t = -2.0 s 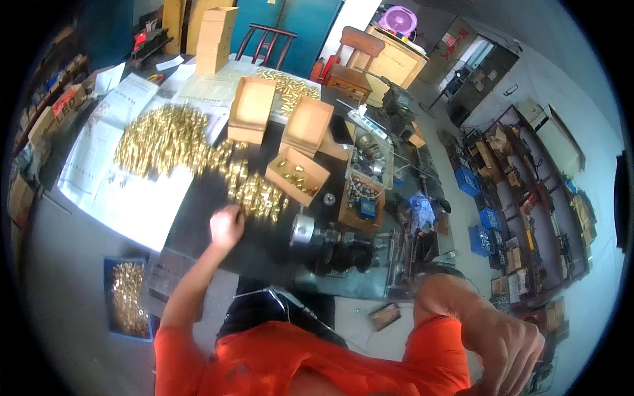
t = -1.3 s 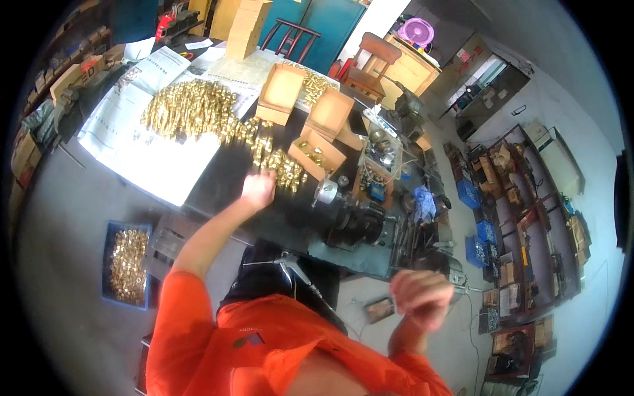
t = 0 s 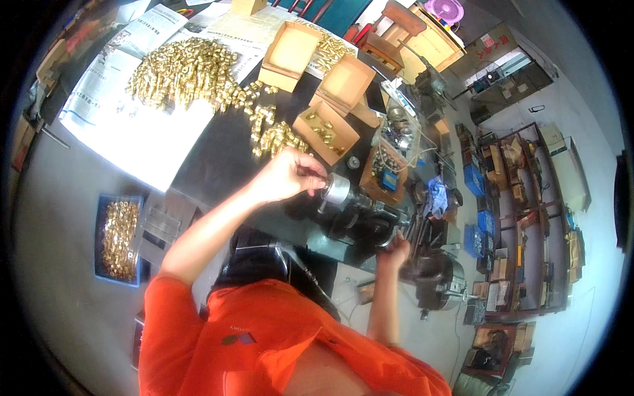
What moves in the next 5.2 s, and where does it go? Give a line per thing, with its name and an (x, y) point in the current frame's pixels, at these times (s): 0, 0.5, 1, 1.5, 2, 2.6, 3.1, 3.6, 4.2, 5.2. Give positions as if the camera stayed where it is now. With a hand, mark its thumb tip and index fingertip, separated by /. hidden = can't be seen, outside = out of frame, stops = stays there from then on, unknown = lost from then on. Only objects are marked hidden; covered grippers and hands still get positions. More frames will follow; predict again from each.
metal hand crank of threading machine: (398, 233) (407, 244) (400, 219) (401, 216) (401, 245) (395, 226) (394, 233) (395, 231) (401, 241) (400, 219)
small brass fitting: (326, 182) (323, 184) (324, 184) (325, 183) (320, 185) (323, 134) hidden hidden hidden hidden
left hand: (324, 184)/(326, 181) (320, 187)/(324, 182) (322, 188)/(326, 182) (323, 185)/(325, 180) (317, 184)/(318, 178) (326, 138)/(326, 135) (274, 172)/(276, 162) (319, 185)/(320, 181) (320, 188)/(324, 183) (324, 184)/(326, 183)
right hand: (401, 236)/(397, 231) (433, 237)/(428, 231) (407, 213)/(399, 208) (406, 211)/(400, 206) (424, 249)/(419, 245) (399, 229)/(397, 226) (398, 233)/(395, 228) (399, 231)/(397, 228) (418, 247)/(412, 241) (404, 213)/(398, 206)

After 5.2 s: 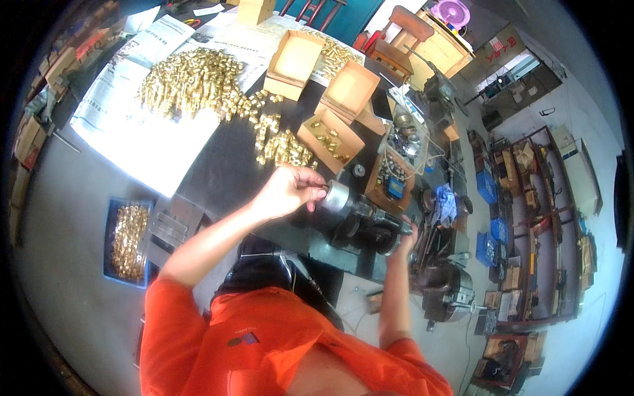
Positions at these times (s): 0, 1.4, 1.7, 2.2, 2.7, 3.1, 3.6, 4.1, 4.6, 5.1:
metal hand crank of threading machine: (406, 227) (412, 248) (399, 245) (399, 241) (401, 243) (406, 251) (407, 228) (407, 229) (404, 249) (412, 224)
small brass fitting: (325, 189) (325, 140) hidden hidden hidden hidden hidden hidden hidden hidden
small brass fitting: hidden hidden hidden (301, 182) (323, 192) (323, 190) (323, 191) (327, 190) (322, 191) (322, 163)
left hand: (323, 192)/(326, 190) (326, 143)/(326, 138) (307, 175)/(301, 170) (300, 187)/(297, 181) (320, 192)/(321, 189) (321, 195)/(323, 190) (320, 195)/(325, 186) (324, 194)/(325, 192) (319, 188)/(319, 192) (323, 160)/(321, 161)
right hand: (411, 221)/(404, 214) (438, 249)/(432, 245) (408, 249)/(403, 245) (406, 245)/(402, 241) (408, 246)/(404, 242) (426, 256)/(420, 250) (418, 215)/(411, 209) (417, 214)/(412, 209) (422, 258)/(414, 252) (436, 215)/(431, 208)

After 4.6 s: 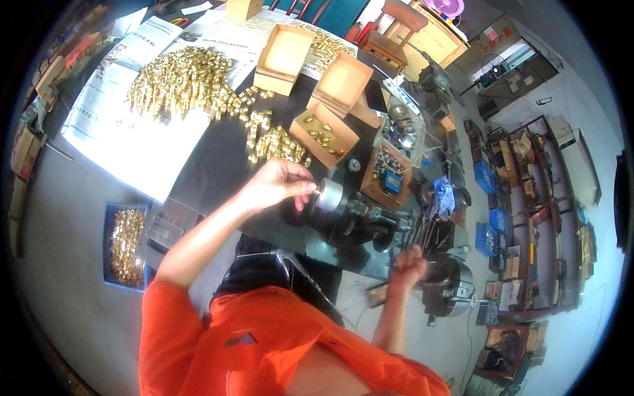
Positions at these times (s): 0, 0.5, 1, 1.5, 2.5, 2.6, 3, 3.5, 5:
metal hand crank of threading machine: (403, 245) (411, 220) (397, 243) (398, 237) (399, 239) (399, 239) (402, 245) (404, 246) (406, 224)
small brass fitting: (317, 189) (317, 160) hidden hidden hidden hidden hidden hidden hidden
left hand: (313, 186)/(314, 190) (317, 157)/(316, 158) (295, 160)/(289, 155) (290, 168)/(285, 164) (317, 187)/(319, 187) (317, 188)/(318, 188) (317, 187)/(318, 189) (317, 181)/(315, 191) (317, 190)/(318, 188)
right hand: (421, 253)/(413, 248) (435, 210)/(430, 203) (408, 250)/(403, 245) (405, 242)/(401, 238) (406, 244)/(403, 239) (408, 244)/(403, 240) (417, 251)/(412, 246) (423, 252)/(418, 248) (411, 215)/(407, 211)

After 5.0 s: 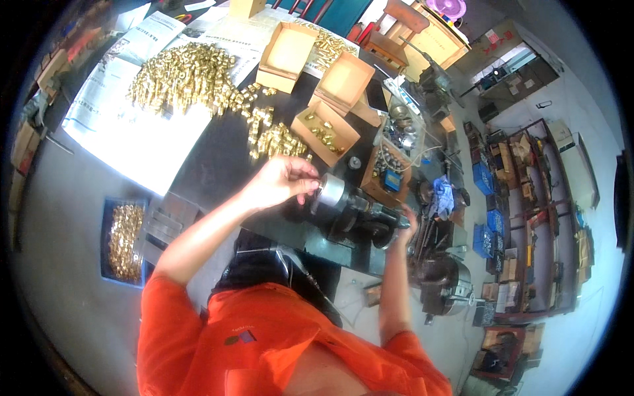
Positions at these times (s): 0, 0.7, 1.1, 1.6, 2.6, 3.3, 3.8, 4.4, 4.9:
metal hand crank of threading machine: (403, 221) (396, 230) (395, 229) (397, 232) (398, 232) (399, 233) (400, 242) (407, 218) (399, 240)
small brass fitting: (320, 185) (305, 176) hidden hidden hidden hidden hidden hidden hidden
left hand: (315, 186)/(316, 184) (305, 169)/(305, 171) (309, 139)/(305, 133) (291, 169)/(286, 165) (312, 186)/(313, 183) (315, 175)/(312, 187) (313, 187)/(315, 184) (314, 190)/(317, 183) (311, 192)/(316, 184)
right hand: (408, 212)/(403, 207) (403, 236)/(398, 231) (401, 229)/(397, 223) (401, 230)/(397, 224) (403, 234)/(399, 231) (404, 236)/(398, 232) (413, 248)/(406, 244) (429, 199)/(423, 193) (409, 244)/(402, 239)

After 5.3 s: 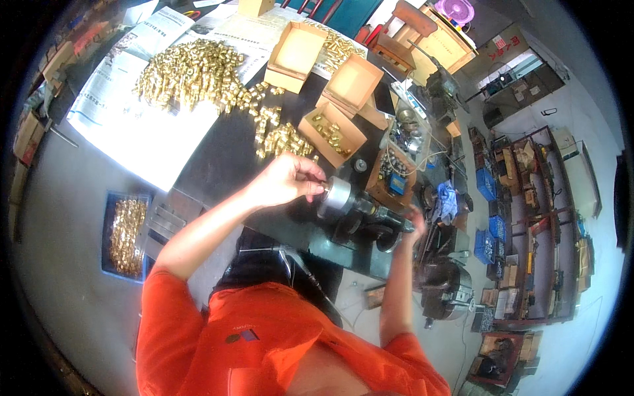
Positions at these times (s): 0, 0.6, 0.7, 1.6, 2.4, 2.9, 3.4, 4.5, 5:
metal hand crank of threading machine: (408, 225) (402, 242) (406, 230) (402, 238) (399, 239) (400, 239) (401, 241) (407, 246) (413, 247)
small brass fitting: hidden hidden hidden hidden hidden hidden (316, 171) (323, 189) (323, 189)
left hand: (320, 190)/(323, 184) (314, 187)/(316, 182) (314, 180)/(315, 175) (302, 167)/(300, 160) (321, 148)/(319, 142) (316, 171)/(317, 168) (313, 169)/(316, 168) (319, 185)/(320, 191) (320, 184)/(323, 189)
right hand: (417, 212)/(412, 207) (412, 245)/(406, 240) (409, 230)/(404, 225) (406, 244)/(403, 240) (405, 245)/(402, 240) (405, 245)/(402, 240) (407, 246)/(403, 241) (428, 253)/(422, 248) (442, 236)/(437, 232)

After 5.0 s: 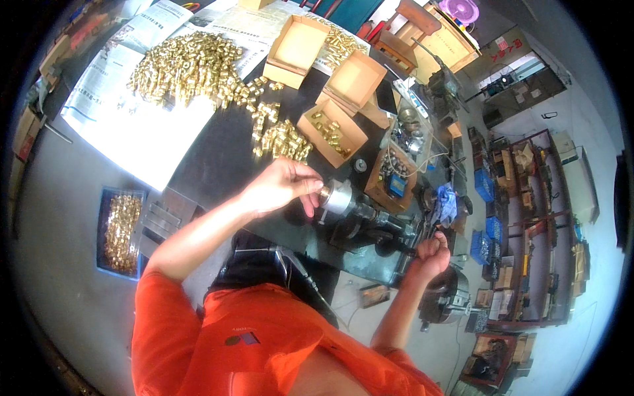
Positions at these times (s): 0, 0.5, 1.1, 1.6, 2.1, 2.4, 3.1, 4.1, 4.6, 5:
metal hand crank of threading machine: (413, 251) (415, 246) (404, 239) (406, 232) (412, 253) (405, 234) (404, 253) (403, 251) (415, 226) (403, 240)
small brass fitting: (324, 191) (324, 191) (326, 191) (326, 189) (322, 191) (320, 178) hidden hidden hidden hidden
left hand: (321, 186)/(324, 191) (320, 193)/(325, 191) (322, 195)/(326, 188) (323, 192)/(324, 188) (318, 189)/(317, 190) (318, 172)/(317, 173) (293, 172)/(294, 168) (319, 196)/(325, 188) stops
right hand: (442, 241)/(438, 237) (442, 236)/(438, 230) (408, 240)/(402, 236) (409, 230)/(404, 223) (438, 252)/(432, 246) (408, 234)/(402, 230) (420, 263)/(411, 254) (415, 259)/(411, 253) (440, 212)/(434, 206) (407, 241)/(402, 237)

